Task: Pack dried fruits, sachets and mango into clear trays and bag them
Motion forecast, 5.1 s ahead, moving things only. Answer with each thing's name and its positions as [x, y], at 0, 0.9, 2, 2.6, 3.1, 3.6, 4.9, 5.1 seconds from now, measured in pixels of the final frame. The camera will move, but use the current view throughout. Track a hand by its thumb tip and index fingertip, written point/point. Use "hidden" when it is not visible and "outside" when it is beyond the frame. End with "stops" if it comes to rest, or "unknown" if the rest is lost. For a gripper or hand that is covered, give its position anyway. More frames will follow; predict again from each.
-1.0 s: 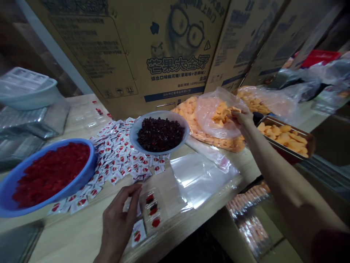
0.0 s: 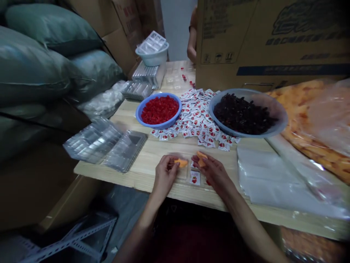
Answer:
clear compartment tray: [194, 172] [194, 172] [194, 172] [194, 172] [194, 172] [195, 171] [199, 190] [187, 174]
orange mango pieces: [190, 161] [179, 167] [180, 167] [180, 167] [180, 167] [180, 167] [183, 189] [176, 179]
clear plastic lid: hidden hidden [129, 149] [129, 148] [164, 163] [194, 169] [202, 189] [191, 173]
left hand: [179, 163]/[178, 160] [175, 170]/[177, 164] [138, 146]/[135, 149] [136, 147]/[137, 150] [147, 173]/[149, 173] [173, 166]/[170, 159] [188, 186]/[188, 178] [183, 178]/[180, 170]
right hand: [202, 158]/[198, 154] [183, 173]/[175, 164] [210, 175]/[207, 164] [211, 178]/[207, 172] [195, 176]/[192, 164] [213, 178]/[221, 163] [232, 187]/[230, 171] [248, 180]/[249, 175]

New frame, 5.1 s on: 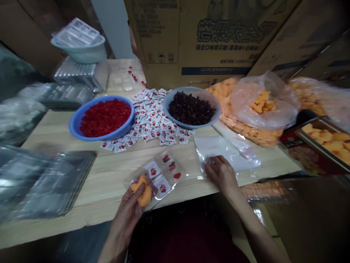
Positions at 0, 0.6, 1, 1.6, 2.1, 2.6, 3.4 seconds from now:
clear compartment tray: [156, 180] [152, 175] [173, 167] [185, 167] [194, 174] [197, 175] [229, 163]
orange mango pieces: [142, 191] [140, 189] [160, 178] [174, 175] [181, 181] [183, 180] [218, 172]
clear plastic lid: [156, 178] [152, 175] [173, 166] [186, 166] [194, 173] [197, 174] [230, 162]
clear plastic bag: [221, 155] [217, 156] [216, 158] [218, 158] [216, 160] [216, 162] [227, 160]
left hand: [147, 188]/[144, 180] [143, 184]/[140, 176] [164, 173]/[161, 166] [179, 170]/[174, 164] [188, 178]/[181, 169] [189, 176]/[184, 167] [214, 163]/[213, 159]
right hand: [205, 165]/[206, 160] [211, 162]/[212, 165] [217, 160]/[219, 164] [214, 162]/[215, 160] [216, 159]/[214, 160] [215, 159]/[212, 158] [225, 173]/[222, 173]

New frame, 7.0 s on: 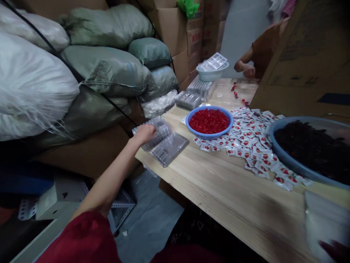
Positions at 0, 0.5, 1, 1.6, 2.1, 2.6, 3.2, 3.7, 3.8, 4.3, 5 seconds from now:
clear compartment tray: [155, 131] [175, 140] [240, 193] [249, 195] stops
red dried fruit piece: hidden hidden hidden hidden [210, 124] [274, 204] [264, 198] stops
dark dried fruit piece: hidden hidden hidden hidden [304, 157] [328, 180] [272, 202] stops
red dried fruit piece: hidden hidden hidden hidden hidden hidden hidden [209, 120] [218, 125] [276, 212] [269, 207]
dark dried fruit piece: hidden hidden hidden hidden hidden hidden hidden hidden [311, 158] outside [278, 211]
left hand: [156, 133]/[154, 135] [173, 144]/[173, 145] [215, 204]/[209, 207] [208, 129]/[207, 129] [219, 126]/[215, 124] [284, 205]/[282, 208] [212, 127]/[209, 126] [212, 118]/[209, 118] [221, 125]/[217, 122] [274, 208]/[279, 211] [223, 150]/[223, 150]

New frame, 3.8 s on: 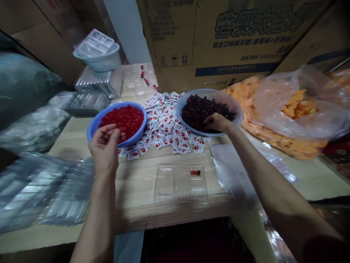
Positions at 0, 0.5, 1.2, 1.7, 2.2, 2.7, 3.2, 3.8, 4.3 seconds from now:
red dried fruit piece: [121, 134] [198, 186] [191, 188] stops
dark dried fruit piece: [206, 124] [221, 133] [199, 185] [194, 185] stops
red dried fruit piece: hidden hidden hidden [129, 132] [193, 193] [197, 199] [193, 197] stops
white and red sachet: hidden hidden hidden hidden hidden hidden [184, 146] [179, 178] [182, 181]
white and red sachet: hidden hidden hidden hidden hidden hidden hidden [188, 149] [200, 169]
left hand: [124, 132]/[120, 129] [196, 184]/[200, 184] [136, 163]/[137, 161] [130, 133]/[130, 133] [187, 192]/[190, 193] [198, 206]/[203, 205] [180, 150]/[185, 148] [174, 178]/[174, 170] [185, 187]/[182, 176]
right hand: [208, 129]/[204, 126] [223, 133]/[224, 128] [199, 186]/[195, 184] [203, 187]/[200, 185] [207, 205]/[203, 203] [209, 204]/[203, 199] [197, 159]/[193, 155] [191, 153]/[189, 154] [204, 174]/[203, 174]

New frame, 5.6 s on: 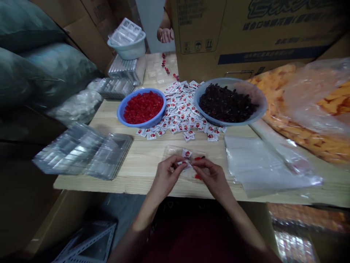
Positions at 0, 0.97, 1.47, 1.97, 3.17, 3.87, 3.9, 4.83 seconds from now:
white and red sachet: [186, 164] [187, 172] stops
orange mango pieces: hidden hidden hidden hidden [222, 139] [184, 156] [184, 156] [171, 159]
left hand: [186, 165]/[187, 163] [182, 167]/[183, 162] [183, 164]/[183, 158] [181, 162]/[182, 158] [201, 147]/[198, 140] [165, 157]/[165, 152] [166, 157]/[166, 152] [168, 162]/[169, 158]
right hand: [197, 168]/[195, 166] [251, 158]/[246, 147] unknown

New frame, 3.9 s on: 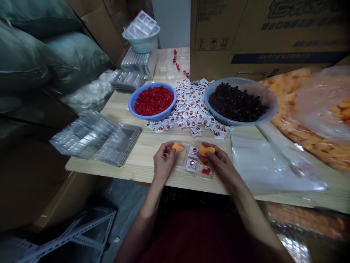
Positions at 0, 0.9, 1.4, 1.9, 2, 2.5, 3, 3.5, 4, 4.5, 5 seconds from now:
orange mango pieces: [192, 148] [180, 151] [180, 151] [180, 156] stops
clear plastic lid: hidden hidden hidden [113, 147] [113, 147] [113, 147] [112, 143] [77, 133] [182, 160] [195, 158] [198, 154]
left hand: [174, 149]/[174, 145] [176, 154]/[176, 151] [177, 153]/[178, 149] [225, 175]/[228, 153] [205, 156]/[205, 141] [130, 142]/[128, 146] [129, 141]/[128, 146] [114, 141]/[115, 143] [152, 156]/[159, 151] [175, 152]/[174, 145] [181, 150]/[178, 150]
right hand: [207, 151]/[204, 144] [190, 149]/[187, 143] [186, 153]/[181, 152] [225, 145]/[204, 142] [237, 151]/[210, 147] [196, 171]/[194, 149] [203, 177]/[195, 153] [204, 172]/[202, 160] [208, 163]/[209, 149] [215, 152]/[217, 144] [216, 150]/[217, 143]

